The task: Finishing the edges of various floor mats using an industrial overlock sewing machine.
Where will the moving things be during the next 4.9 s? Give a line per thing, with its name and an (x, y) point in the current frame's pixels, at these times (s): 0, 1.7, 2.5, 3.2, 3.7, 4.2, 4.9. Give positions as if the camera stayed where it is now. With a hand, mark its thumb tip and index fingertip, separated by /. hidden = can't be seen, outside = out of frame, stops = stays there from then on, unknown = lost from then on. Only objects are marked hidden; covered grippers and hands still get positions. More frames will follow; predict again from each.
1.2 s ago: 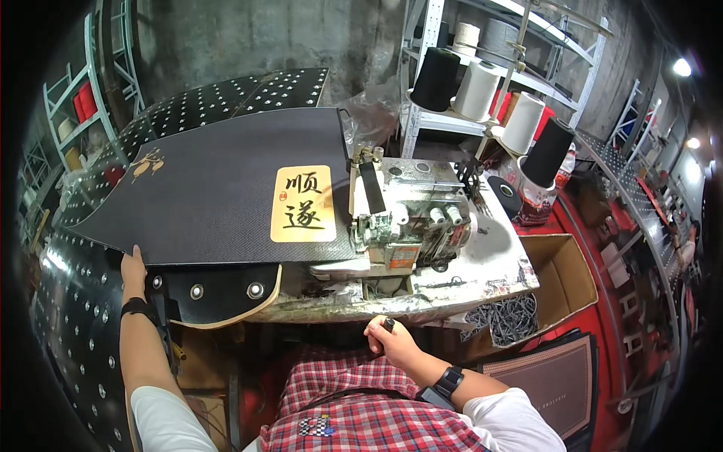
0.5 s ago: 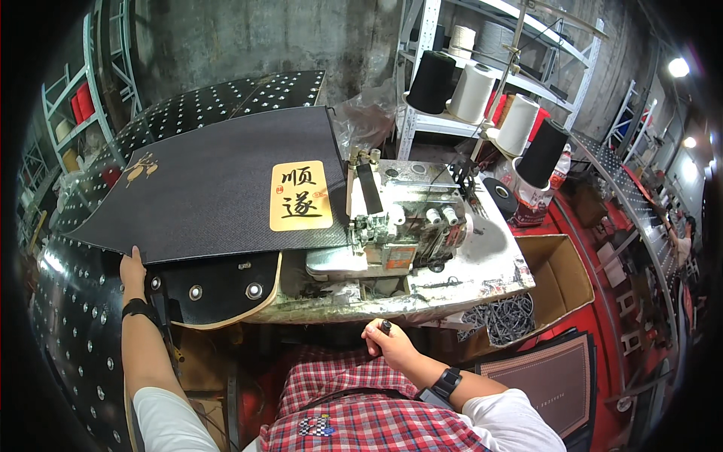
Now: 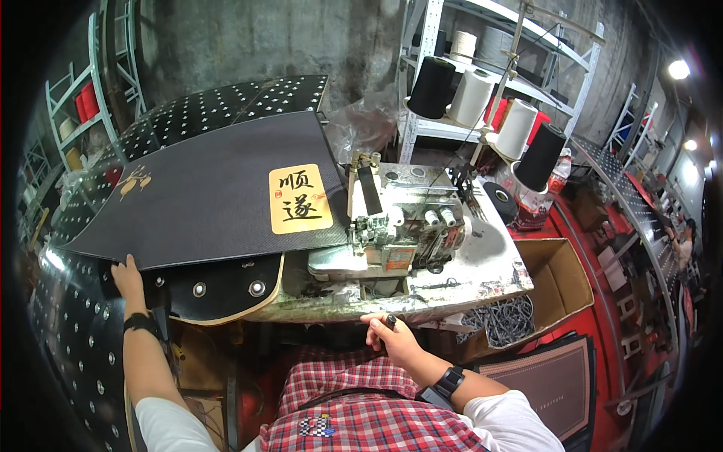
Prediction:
dark mat with gold calligraphy and lanterns: (220, 192) (200, 340) (218, 315) (246, 305) (247, 317) (246, 283) (256, 232)
small black lighter: (390, 323) (379, 302) (376, 328) (372, 351) (379, 351) (382, 348) (379, 334)
right hand: (374, 322)/(364, 321) (361, 304)/(354, 299) (347, 360)/(346, 347) (357, 354)/(353, 349) (361, 354)/(358, 348) (364, 354)/(358, 346) (360, 339)/(356, 334)

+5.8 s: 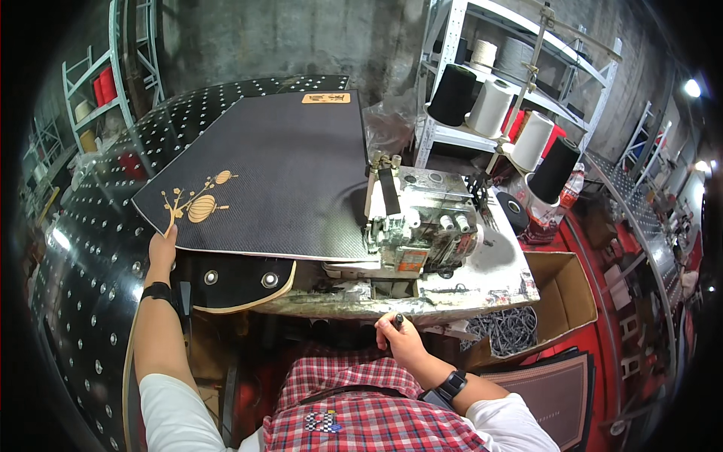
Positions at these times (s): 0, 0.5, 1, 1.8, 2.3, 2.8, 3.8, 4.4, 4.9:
dark mat with gold calligraphy and lanterns: (275, 169) (268, 169) (250, 176) (192, 337) (201, 318) (203, 340) (194, 303) (234, 240) (241, 199)
small black lighter: (396, 322) (394, 321) (394, 321) (386, 269) (386, 287) (391, 289) hidden (393, 317) (415, 311)
left hand: (173, 227)/(169, 231) (170, 227)/(173, 237) (150, 243)/(150, 241) outside/(226, 437) (107, 401)/(104, 383) (107, 419)/(102, 419) (112, 352)/(117, 349) (121, 285)/(124, 282) (137, 245)/(134, 250)
right hand: (382, 321)/(379, 327) (378, 320)/(374, 325) (379, 321)/(369, 317) (367, 276)/(360, 259) (366, 291)/(361, 275) (371, 293)/(366, 284) (380, 316)/(374, 309) (374, 322)/(368, 318) (401, 309)/(398, 312)

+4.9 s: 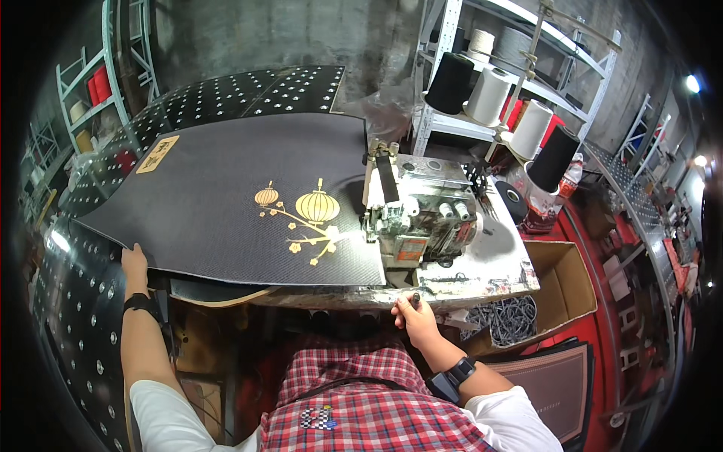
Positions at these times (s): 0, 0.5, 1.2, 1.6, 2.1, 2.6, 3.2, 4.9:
dark mat with gold calligraphy and lanterns: (237, 192) (237, 174) (238, 172) (235, 169) (202, 201) (179, 322) (204, 325) (225, 271)
small black lighter: (415, 301) (417, 294) (409, 275) (582, 255) (436, 286) (369, 252) (383, 275) (379, 322)
trimmed strip of mat edging: hidden (375, 277) (390, 261) (571, 250) hidden hidden hidden hidden
left hand: (135, 243)/(132, 248) (143, 227)/(137, 231) (144, 226)/(140, 230) (139, 224)/(137, 229) (106, 272)/(98, 276) unknown
right hand: (400, 299)/(398, 303) (403, 292)/(402, 297) (404, 278)/(406, 276) (581, 252)/(586, 248) (421, 288)/(419, 279) (353, 257)/(344, 248) (365, 282)/(358, 274) (364, 328)/(357, 321)

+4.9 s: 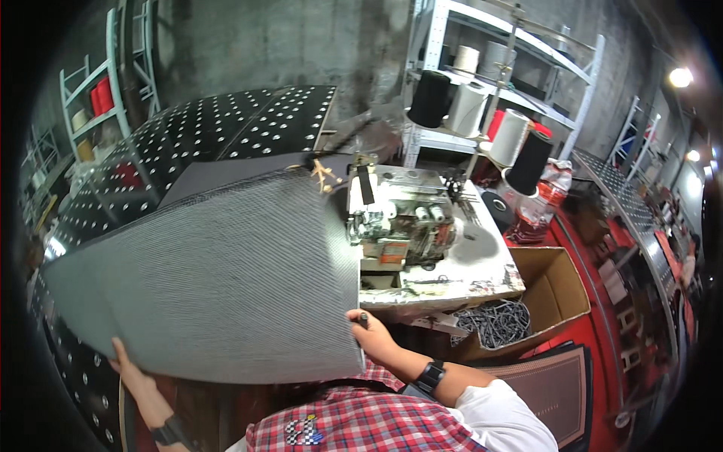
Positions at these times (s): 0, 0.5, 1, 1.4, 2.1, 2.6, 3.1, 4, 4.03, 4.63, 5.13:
dark mat with gold calligraphy and lanterns: (220, 271) (244, 265) (223, 258) (240, 239) (255, 191) (249, 178) (226, 180) (229, 179) stops
small black lighter: (363, 321) (367, 326) (361, 334) (366, 325) (406, 312) (404, 316) (405, 312) (336, 247) (334, 245) (328, 239) (320, 237)
left hand: (114, 337)/(113, 344) (137, 304)/(124, 298) (107, 346)/(107, 317) (148, 303)/(147, 296) (184, 233)/(181, 234) (182, 217)/(180, 224) (159, 222)/(143, 221) (315, 223)/(318, 205) (315, 224)/(319, 206) (315, 226)/(320, 209) (309, 229)/(322, 219)
right hand: (349, 327)/(341, 320) (351, 334)/(341, 324) (348, 341)/(336, 331) (351, 333)/(342, 325) (395, 308)/(395, 309) (394, 313)/(395, 315) (388, 311)/(389, 312) (341, 229)/(327, 246) (340, 225)/(324, 246) (333, 228)/(322, 240) (324, 226)/(315, 242)

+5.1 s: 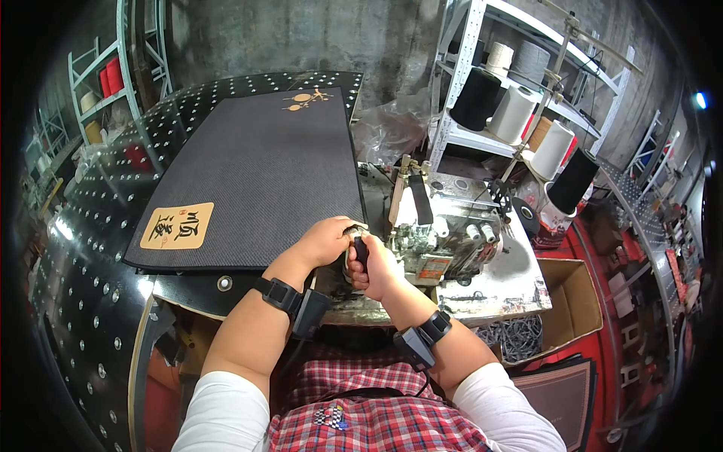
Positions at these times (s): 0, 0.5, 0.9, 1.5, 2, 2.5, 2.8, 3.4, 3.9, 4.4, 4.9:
dark mat with gold calligraphy and lanterns: (258, 179) (261, 181) (260, 179) (259, 180) (257, 178) (244, 243) (281, 294) (332, 324) (594, 328) (565, 416) (565, 416)
small black lighter: (360, 249) (365, 242) (379, 235) (360, 234) (381, 264) (358, 251) (413, 225) (483, 308) (606, 414) hidden hidden
left hand: (347, 237)/(361, 226) (350, 244)/(354, 240) (353, 245)/(357, 241) (350, 250)/(354, 245) (350, 247)/(361, 238) (306, 396)/(319, 381) (266, 405)/(266, 383) (135, 389)/(121, 374) (321, 445)/(325, 413) (388, 393)/(402, 378) (168, 373)/(164, 363)
right hand: (364, 236)/(355, 255) (358, 246)/(369, 236) (371, 232)/(376, 230) (358, 239)/(366, 230) (369, 265)/(382, 262) (335, 260)/(342, 257) (402, 255)/(406, 230) (467, 311)/(476, 286) (608, 401)/(614, 395) outside (458, 393)/(458, 391)

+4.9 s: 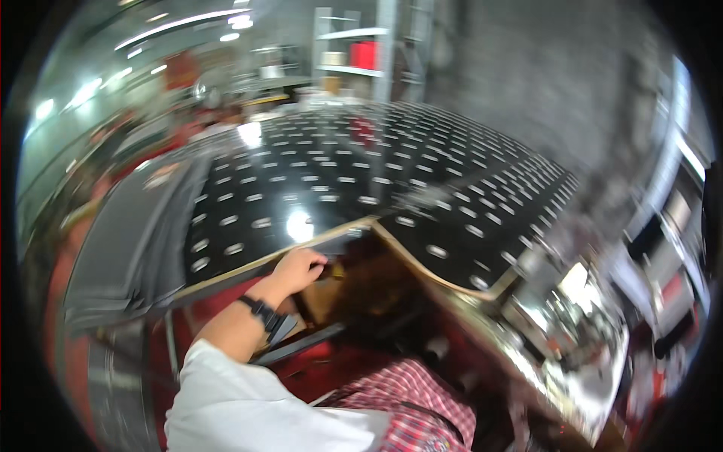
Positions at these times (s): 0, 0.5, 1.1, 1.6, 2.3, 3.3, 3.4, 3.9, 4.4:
gray bordered mat with cartoon bears: (127, 232) (111, 242) (114, 232) (332, 208) (397, 255) (394, 298) (404, 301) (417, 296) (438, 289)
small black lighter: hidden hidden hidden hidden (531, 378) (525, 342) (531, 346) (527, 352) (504, 375)
left hand: (318, 270)/(321, 263) (132, 280)/(129, 280) (122, 200)/(122, 203) (404, 88)/(411, 87) (323, 342)/(340, 329) (187, 243)/(202, 252) (197, 249)/(214, 256) (202, 253)/(211, 250) (247, 237)/(259, 246)
right hand: outside (476, 407)/(475, 409) (485, 423)/(484, 426) (503, 430)/(499, 432) (520, 372)/(518, 362) (509, 335)/(513, 321) (515, 339)/(519, 325) (513, 348)/(515, 338) (490, 370)/(489, 366)

